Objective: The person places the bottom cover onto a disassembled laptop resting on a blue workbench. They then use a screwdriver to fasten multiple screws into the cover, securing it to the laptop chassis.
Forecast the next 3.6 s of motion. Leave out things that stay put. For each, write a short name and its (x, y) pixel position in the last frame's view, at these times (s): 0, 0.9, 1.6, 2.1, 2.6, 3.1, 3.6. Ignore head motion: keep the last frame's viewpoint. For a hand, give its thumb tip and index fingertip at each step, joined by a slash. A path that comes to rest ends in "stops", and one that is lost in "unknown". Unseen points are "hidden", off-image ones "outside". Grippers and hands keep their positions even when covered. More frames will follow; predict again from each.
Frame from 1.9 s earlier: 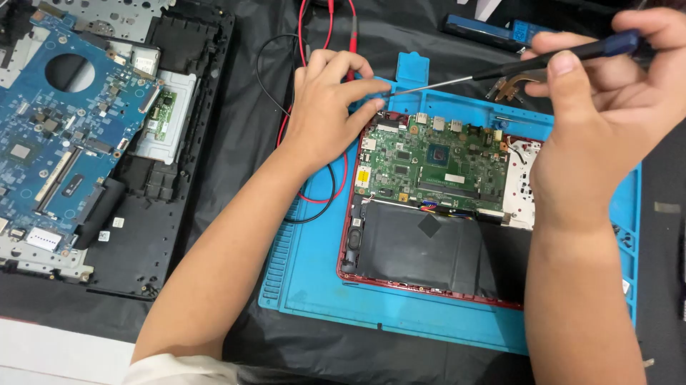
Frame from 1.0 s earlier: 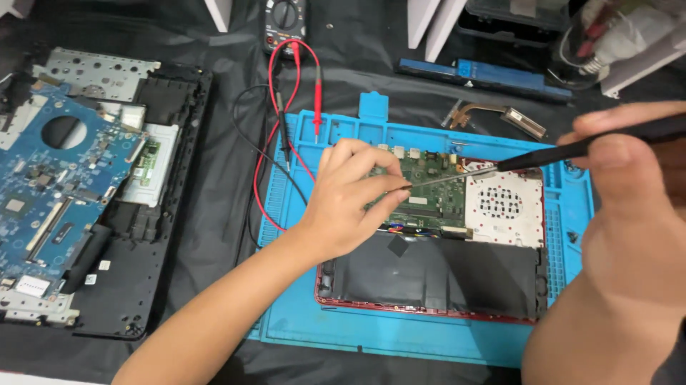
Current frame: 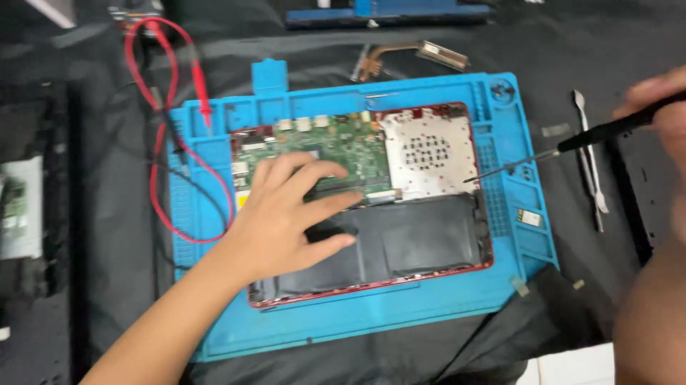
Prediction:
black precision screwdriver with blue cap: hidden (598, 179) (573, 170) (555, 170) (557, 167) (566, 179) (566, 183)
left hand: (344, 243)/(354, 198) (343, 236)/(356, 207) (343, 242)/(354, 212) stops

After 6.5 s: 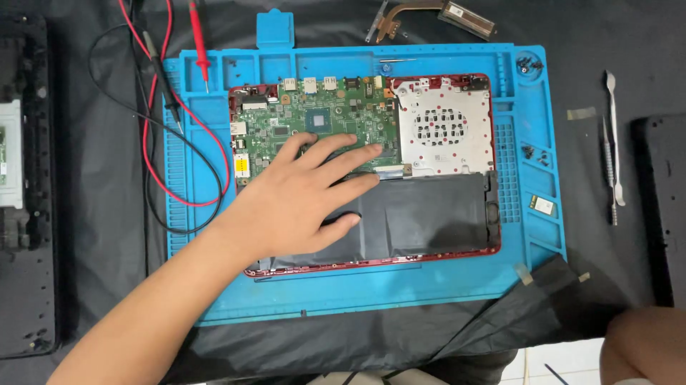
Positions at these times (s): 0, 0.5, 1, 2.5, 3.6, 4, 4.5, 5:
black precision screwdriver with blue cap: hidden hidden (477, 230) (371, 267) (367, 268) (355, 266) (347, 240) (348, 242)
left hand: (353, 223)/(371, 178) (355, 224)/(369, 183) (360, 228)/(375, 187) (363, 226)/(375, 185) (353, 258)/(350, 228) (347, 276)/(329, 239) (342, 252)/(335, 221) (338, 259)/(342, 222)

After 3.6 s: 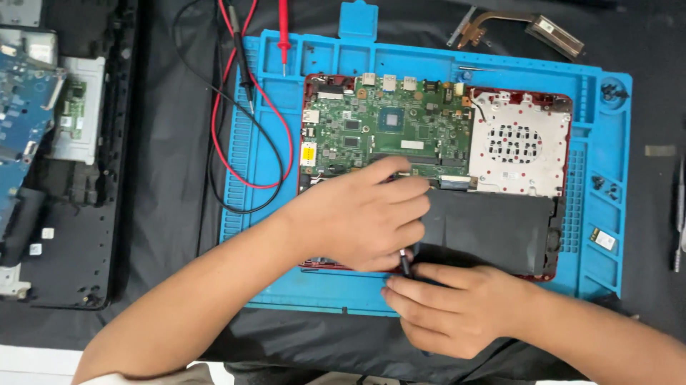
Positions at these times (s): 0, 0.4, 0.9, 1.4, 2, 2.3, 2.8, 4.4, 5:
black precision screwdriver with blue cap: (406, 265) (398, 261) (405, 233) (402, 237) (388, 247) (371, 300) (362, 310) (323, 340) (323, 340)
left hand: (396, 254)/(397, 223) (387, 272)/(372, 232) (386, 247)/(382, 214) (381, 253)/(389, 216) (328, 83)/(319, 95) (329, 73)/(325, 68) (332, 77)/(337, 76) (231, 28)/(257, 44) unknown
right hand: (412, 322)/(417, 312) (413, 314)/(403, 306) (422, 264)/(413, 256) (414, 268)/(405, 250) (428, 283)/(404, 267) (424, 320)/(402, 310) (424, 333)/(398, 321) (582, 349)/(603, 340) (655, 356)/outside

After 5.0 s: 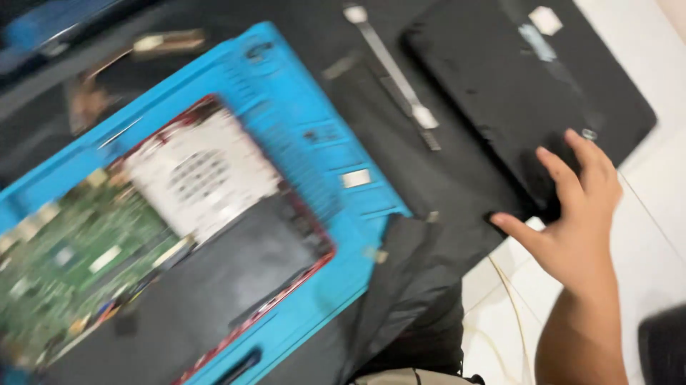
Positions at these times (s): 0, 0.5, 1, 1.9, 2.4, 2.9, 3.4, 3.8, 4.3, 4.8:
black laptop bottom cover: (531, 91) (555, 106) (531, 122) (148, 239) (136, 268) (150, 280) (171, 277) (169, 282) (170, 279) (178, 267)
right hand: (495, 216)/(549, 152) (568, 243)/(647, 198) (569, 238)/(571, 212) (355, 219)/(325, 167) (309, 212)/(310, 189) (322, 223)/(338, 202) (324, 218)/(330, 194) (323, 221)/(312, 187) (327, 219)/(325, 191) (332, 208)/(333, 182)

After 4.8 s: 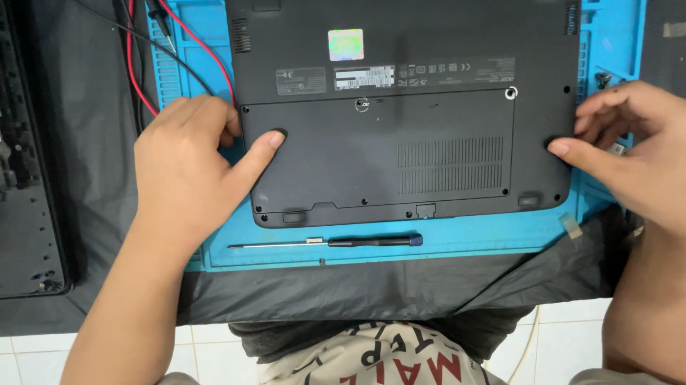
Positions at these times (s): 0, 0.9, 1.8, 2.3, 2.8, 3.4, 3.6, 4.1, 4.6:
black laptop bottom cover: (405, 98) (424, 89) (426, 110) (436, 121) (441, 119) (439, 118) (427, 133) (401, 148) (419, 126)
red laptop chassis with green motherboard: hidden hidden hidden hidden hidden hidden hidden (86, 111) (422, 56)
left hand: (276, 140)/(228, 142) (301, 169)/(241, 116) (307, 115)/(262, 36) (314, 134)/(274, 30) (319, 133)/(261, 61) (263, 77)/(271, 61) (224, 81)/(252, 66) (88, 252)/(72, 124) (140, 209)/(126, 78)
right hand: (555, 144)/(584, 119) (556, 162)/(600, 72) unknown

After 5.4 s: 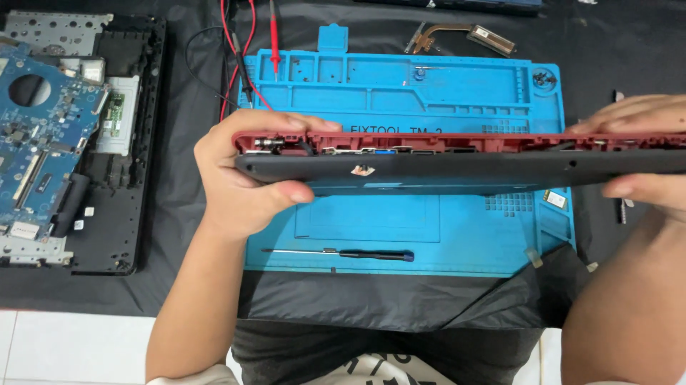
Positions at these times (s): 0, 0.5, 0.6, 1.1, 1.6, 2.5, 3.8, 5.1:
black laptop bottom cover: (450, 172) (450, 150) (449, 134) (449, 118) (454, 114) (435, 166) (375, 169) (412, 170)
red laptop chassis with green motherboard: (450, 142) (452, 106) (446, 72) (442, 48) (469, 48) (240, 209) (377, 89) (405, 61)
left hand: (307, 199)/(293, 137) (327, 179)/(301, 133) (332, 170)/(315, 126) (266, 130)/(307, 84) (265, 112)/(303, 76) (209, 204)/(222, 173) (250, 216)/(234, 188) (254, 178)/(262, 143)
right hand: (601, 185)/(610, 128) (629, 156)/(632, 111) (633, 134)/(630, 99) (597, 123)/(592, 110) (541, 134)/(551, 108) (550, 229)/(601, 179) (555, 287)/(623, 220) (636, 69)/(619, 78)

